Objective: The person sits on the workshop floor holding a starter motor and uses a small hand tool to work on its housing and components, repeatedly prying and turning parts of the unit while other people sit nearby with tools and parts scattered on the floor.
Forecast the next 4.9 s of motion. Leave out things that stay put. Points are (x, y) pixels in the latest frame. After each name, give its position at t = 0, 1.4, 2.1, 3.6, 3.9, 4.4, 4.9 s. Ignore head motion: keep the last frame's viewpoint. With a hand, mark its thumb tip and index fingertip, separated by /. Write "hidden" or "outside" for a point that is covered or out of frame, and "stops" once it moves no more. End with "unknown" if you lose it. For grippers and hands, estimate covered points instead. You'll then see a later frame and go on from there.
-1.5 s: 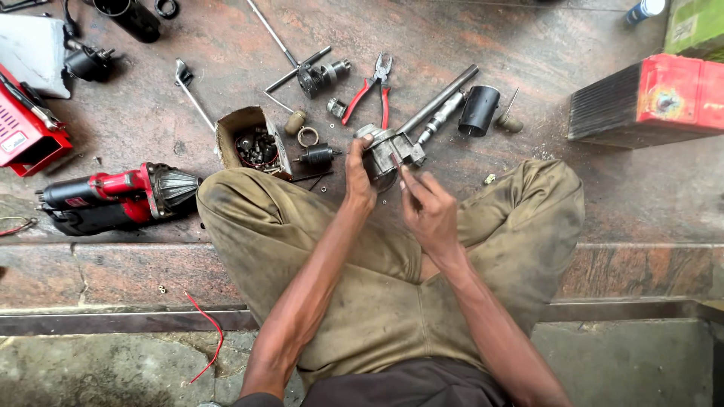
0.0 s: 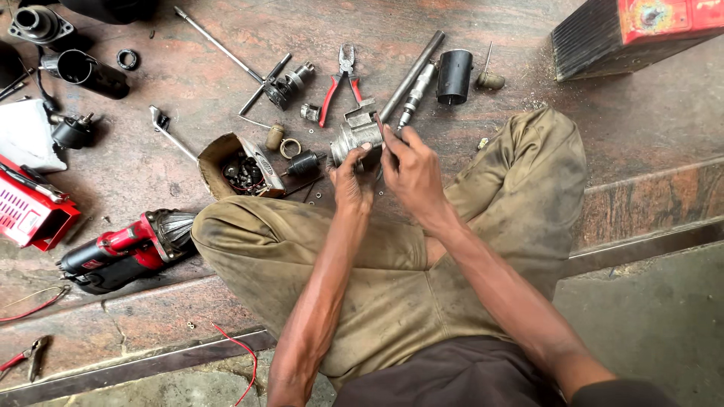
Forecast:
silver starter motor housing: (358, 138) (355, 134) (358, 133) (361, 139) (363, 142) (361, 145) (345, 125)
red hacksaw blade: (382, 131) (391, 166) (388, 151) (401, 155) (405, 153) (408, 159) (433, 183)
left hand: (361, 149)/(350, 141) (344, 138)/(345, 136) (353, 138)/(356, 139) (371, 158)/(331, 132) (378, 163)/(338, 133) (382, 162)/(330, 130) (346, 139)/(323, 124)
right hand: (386, 158)/(384, 134) (395, 185)/(392, 162) (395, 166)/(389, 145) (403, 167)/(404, 142) (406, 152)/(405, 126) (406, 161)/(404, 143) (424, 169)/(420, 158)

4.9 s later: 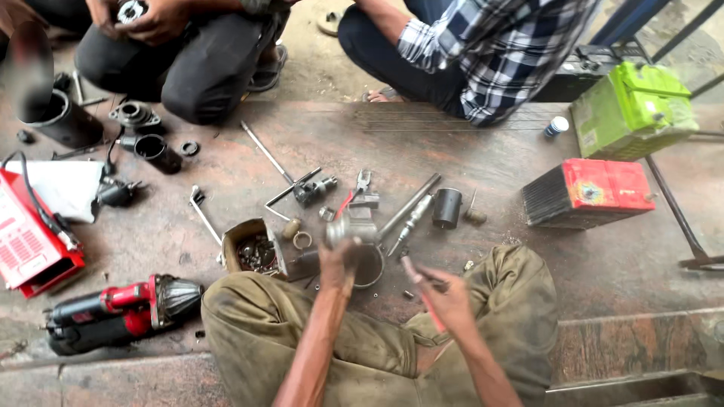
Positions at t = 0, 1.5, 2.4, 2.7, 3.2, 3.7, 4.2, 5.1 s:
silver starter motor housing: (352, 230) (359, 238) (353, 233) (364, 236) (370, 242) (369, 246) (371, 262) (371, 270)
red hacksaw blade: (423, 294) (410, 271) (426, 246) (407, 236) (413, 239) (440, 240) (408, 262) (396, 268)
left hand: (351, 242)/(332, 225) (355, 238)/(356, 235) (351, 237)/(350, 229) (360, 248)/(343, 221) (366, 259)/(348, 224) (373, 268)/(358, 225) (364, 291)/(373, 240) (373, 301)/(371, 246)
right hand: (416, 280)/(413, 269) (408, 281)/(414, 263) (427, 269)/(431, 251) (412, 250)/(414, 231) (418, 264)/(412, 250) (447, 255)/(454, 237) (417, 274)/(418, 254) (403, 297)/(400, 269)

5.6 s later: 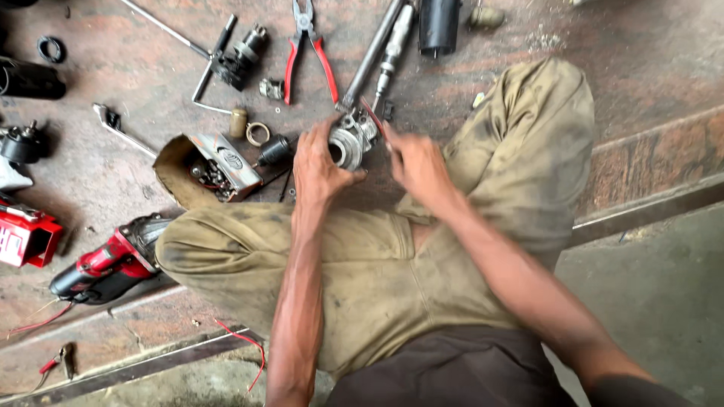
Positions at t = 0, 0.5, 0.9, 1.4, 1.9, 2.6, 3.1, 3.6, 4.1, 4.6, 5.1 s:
silver starter motor housing: (350, 142) (360, 132) (363, 131) (366, 130) (372, 126) (366, 131) (361, 129) (356, 123) (358, 126) (368, 125) (390, 103)
red hacksaw blade: (379, 125) (372, 145) (384, 137) (380, 120) (397, 122) (378, 113) (377, 145) (373, 140) (379, 143) (398, 138) (415, 133)
left hand: (362, 175)/(338, 114) (368, 167)/(326, 85) (367, 159)/(337, 79) (371, 159)/(344, 78) (378, 151)/(353, 69) (373, 153)/(347, 71) (372, 155)/(322, 80) (372, 145)/(313, 78) (370, 151)/(314, 83) (375, 149)/(357, 130) (398, 132)/(355, 59)
right hand: (395, 156)/(382, 126) (386, 164)/(377, 140) (390, 152)/(378, 127) (391, 136)/(381, 113) (406, 142)/(396, 116) (391, 138)/(379, 113) (387, 160)/(375, 134) (381, 166)/(375, 140) (387, 162)/(380, 132) (392, 168)/(387, 150) (414, 141)/(408, 130)

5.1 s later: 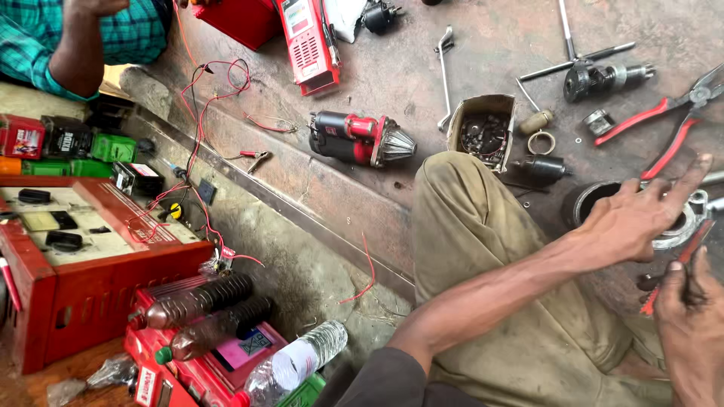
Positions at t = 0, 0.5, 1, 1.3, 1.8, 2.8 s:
red hacksaw blade: (677, 267) (679, 263) (676, 260) (669, 260) (676, 244) (677, 248)
left hand: (645, 248)/(699, 160) (660, 243)/(708, 154) (661, 246)/(709, 154) (664, 245)/(709, 154) (655, 239)/(708, 155) (641, 246)/(701, 156)
right hand: (669, 272)/(668, 257) (676, 268)/(685, 238) (670, 262)/(681, 239) (670, 258)/(684, 240) (670, 255)/(683, 231) (667, 254)/(678, 233)

